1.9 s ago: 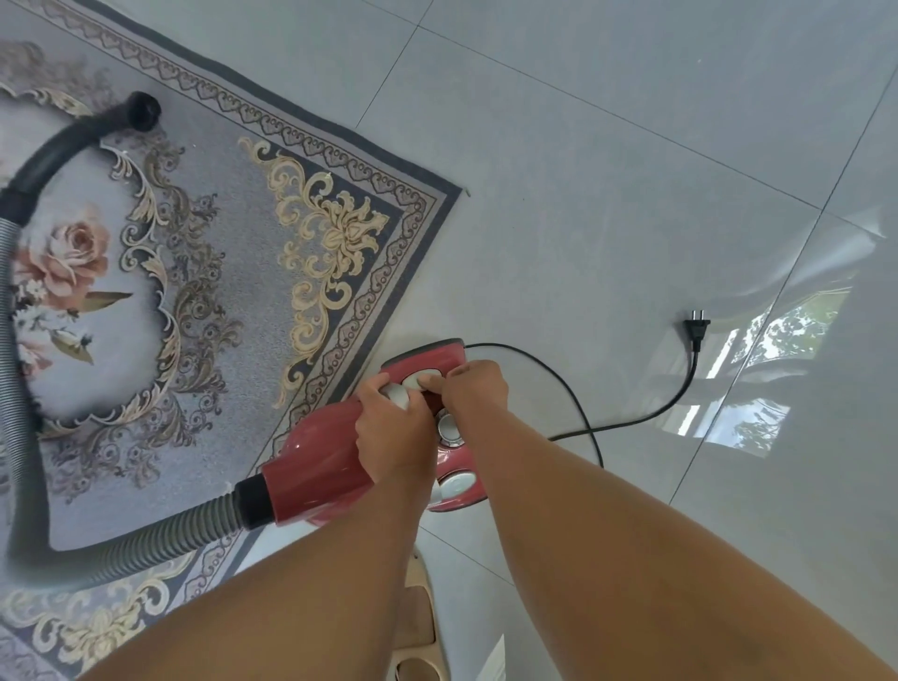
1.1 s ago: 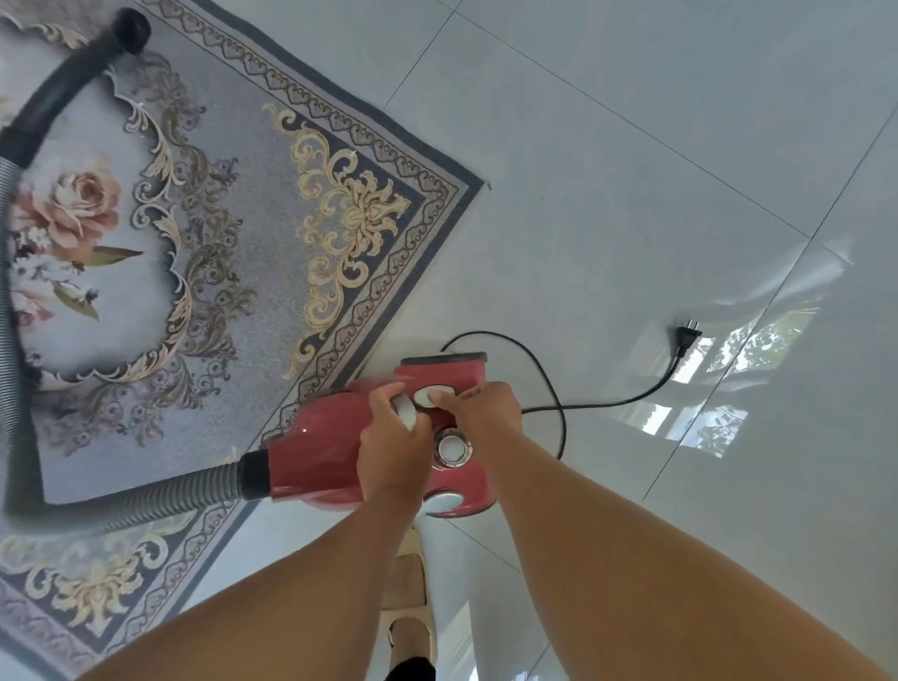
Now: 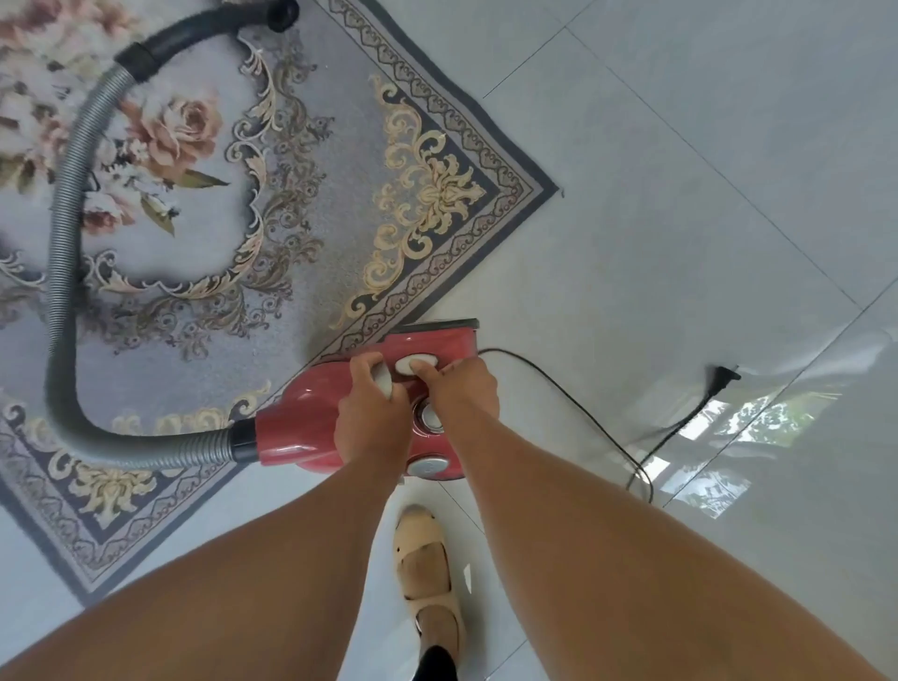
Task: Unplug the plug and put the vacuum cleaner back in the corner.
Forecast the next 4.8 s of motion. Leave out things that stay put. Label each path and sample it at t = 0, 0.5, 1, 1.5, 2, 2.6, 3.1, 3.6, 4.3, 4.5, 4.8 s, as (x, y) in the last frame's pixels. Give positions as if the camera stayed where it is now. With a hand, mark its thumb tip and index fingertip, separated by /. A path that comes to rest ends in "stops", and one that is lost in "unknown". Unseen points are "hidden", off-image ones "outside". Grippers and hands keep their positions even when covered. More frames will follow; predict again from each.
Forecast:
red canister vacuum cleaner: (376, 410) (370, 422) (355, 435) (346, 441) (350, 439) (380, 424) (519, 421) (572, 438) (551, 418) stops
grey ribbed vacuum hose with black nozzle: (60, 323) (66, 352) (78, 339) (64, 353) (51, 367) (48, 355) (205, 309) (267, 274) (157, 225) (154, 235) (166, 252)
left hand: (390, 382)/(383, 357) (406, 385)/(390, 368) (390, 382)/(373, 366) (374, 384)/(356, 374) (374, 387)/(357, 373) (366, 387)/(372, 400) (605, 395)/(613, 422) (612, 349)/(634, 361) (277, 310)/(254, 314) (263, 304)/(270, 310) (263, 297)/(255, 294)
right hand: (415, 358)/(430, 384) (415, 373)/(430, 396) (403, 372)/(434, 385) (386, 373)/(416, 380) (381, 375)/(413, 389) (423, 387)/(409, 408) (638, 384)/(621, 422) (710, 396)/(678, 382) (343, 319)/(345, 336) (293, 338)/(317, 356) (269, 363)/(289, 343)

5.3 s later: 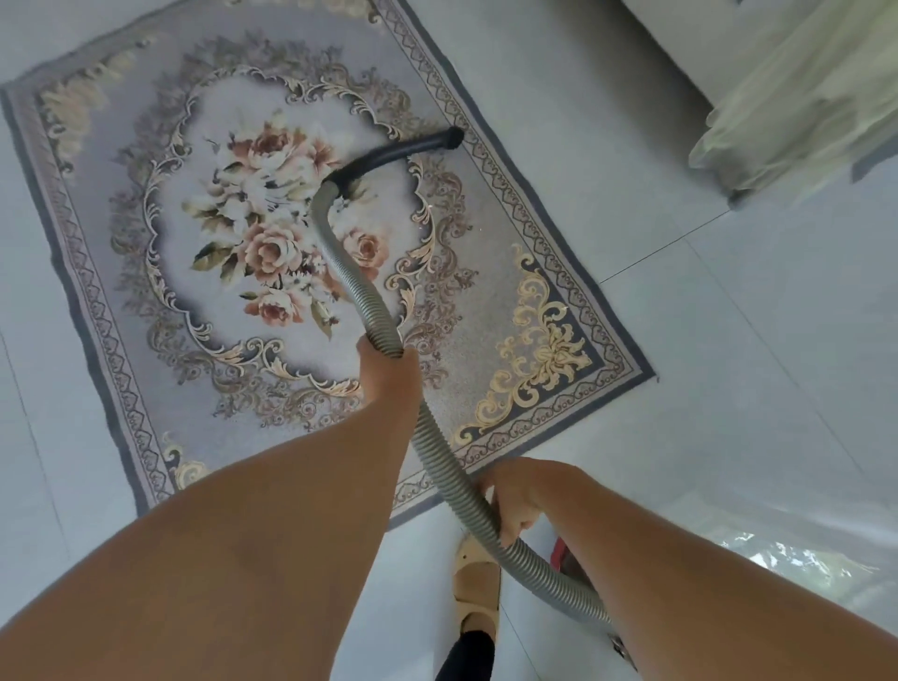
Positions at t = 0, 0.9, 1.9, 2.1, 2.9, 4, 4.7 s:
red canister vacuum cleaner: (570, 562) (570, 562) (570, 562) (570, 562) (643, 585) (659, 627) (659, 627)
grey ribbed vacuum hose with black nozzle: (418, 414) (860, 476) outside outside outside outside outside
left hand: (404, 350)/(384, 341) (776, 484)/(874, 453) outside outside outside outside outside
right hand: (507, 544)/(474, 499) outside outside outside outside outside outside

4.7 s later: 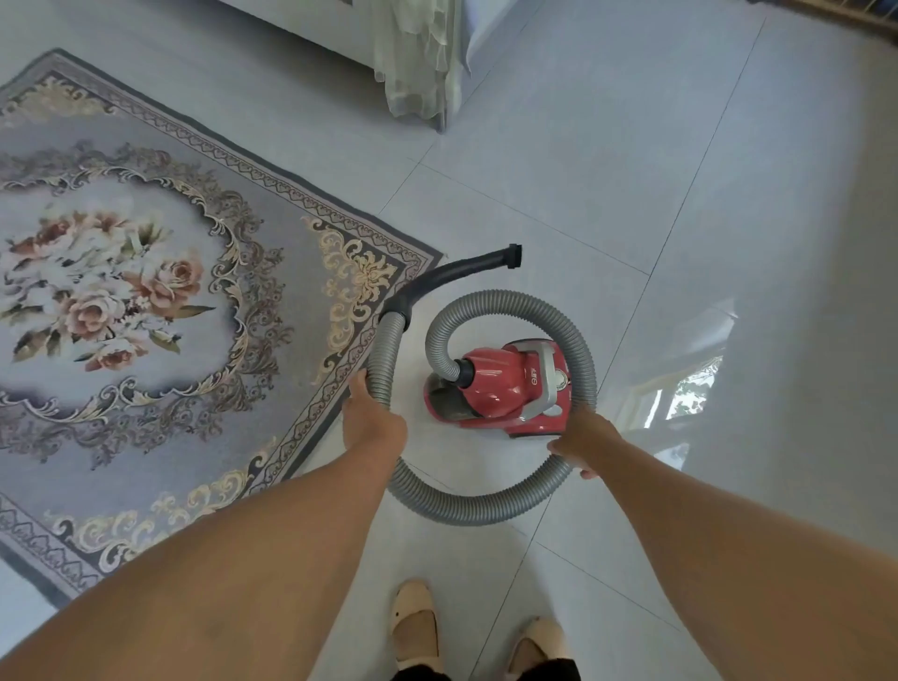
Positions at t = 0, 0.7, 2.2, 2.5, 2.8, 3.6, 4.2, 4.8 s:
grey ribbed vacuum hose with black nozzle: (540, 484) (522, 436) (531, 401) (536, 417) (538, 400) (544, 401) (543, 400) (539, 412)
left hand: (380, 419)/(359, 369) (423, 342)/(437, 308) (512, 326)/(514, 312) (525, 329)/(535, 300) (553, 331)/(554, 320) (567, 328)/(582, 304) (549, 326)/(554, 313) (565, 330)/(557, 322)
right hand: (555, 447)/(567, 431) (547, 350)/(559, 309) (551, 340)/(553, 325) (559, 336)/(566, 329) (562, 325)/(566, 309) (579, 337)/(590, 318) (581, 354)/(615, 359) (593, 337)/(597, 332)

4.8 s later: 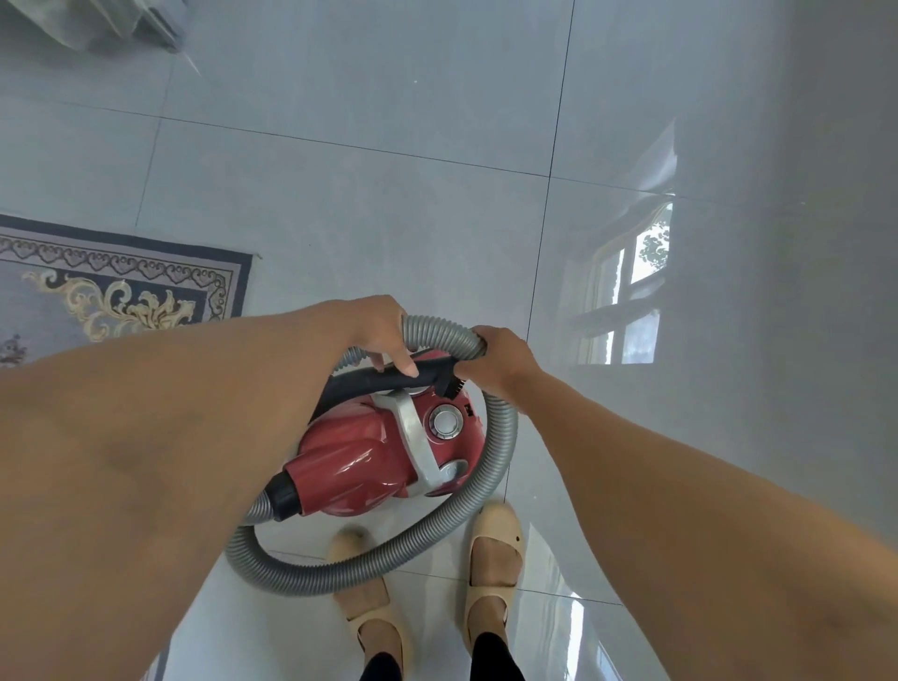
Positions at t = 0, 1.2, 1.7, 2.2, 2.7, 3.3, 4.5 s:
red canister vacuum cleaner: (382, 444) (382, 444) (382, 444) (382, 444) (385, 449) (451, 387) outside
grey ribbed vacuum hose with black nozzle: (400, 550) (405, 533) (412, 551) (399, 565) (377, 570) (491, 476) outside
left hand: (414, 377)/(404, 355) (385, 311)/(387, 306) (397, 361)/(397, 303) (390, 337)/(394, 297) (383, 334)/(386, 297) (470, 229)/(474, 216) outside
right hand: (462, 369)/(465, 359) (465, 338)/(485, 314) (472, 354)/(509, 294) (430, 346)/(466, 364) (385, 414)/(414, 418) (468, 324)/(475, 357) outside

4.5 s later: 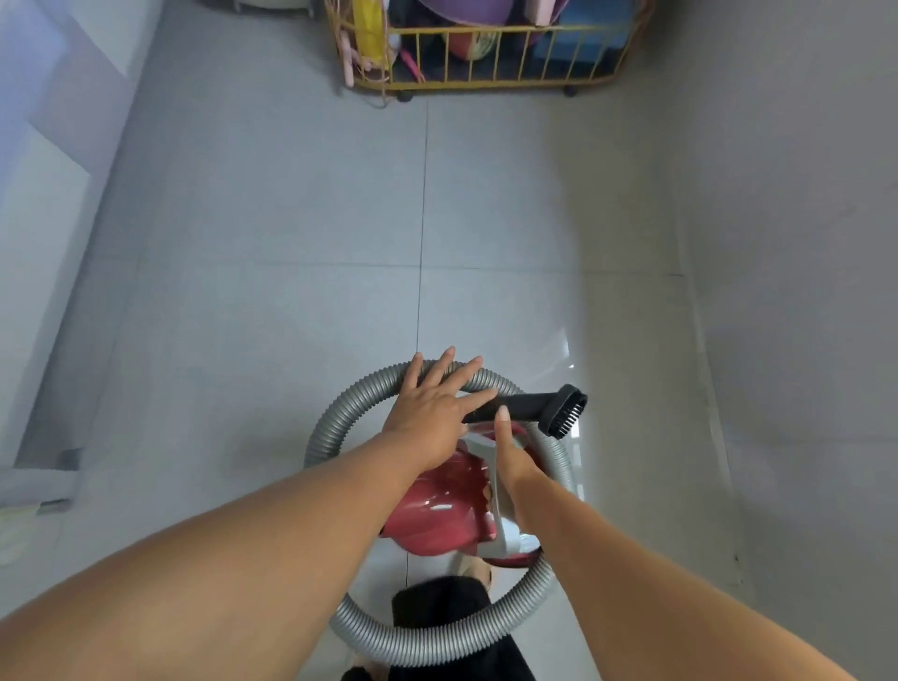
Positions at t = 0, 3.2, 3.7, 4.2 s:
red canister vacuum cleaner: (456, 498) (578, 43) stops
grey ribbed vacuum hose with black nozzle: (463, 639) (580, 77) (582, 68) (586, 71)
left hand: (457, 413)/(497, 374) (551, 5)/outside (550, 9)/outside (561, 31)/outside
right hand: (496, 401)/(468, 443) (605, 46)/(621, 26) outside/(568, 8) (617, 20)/(614, 27)

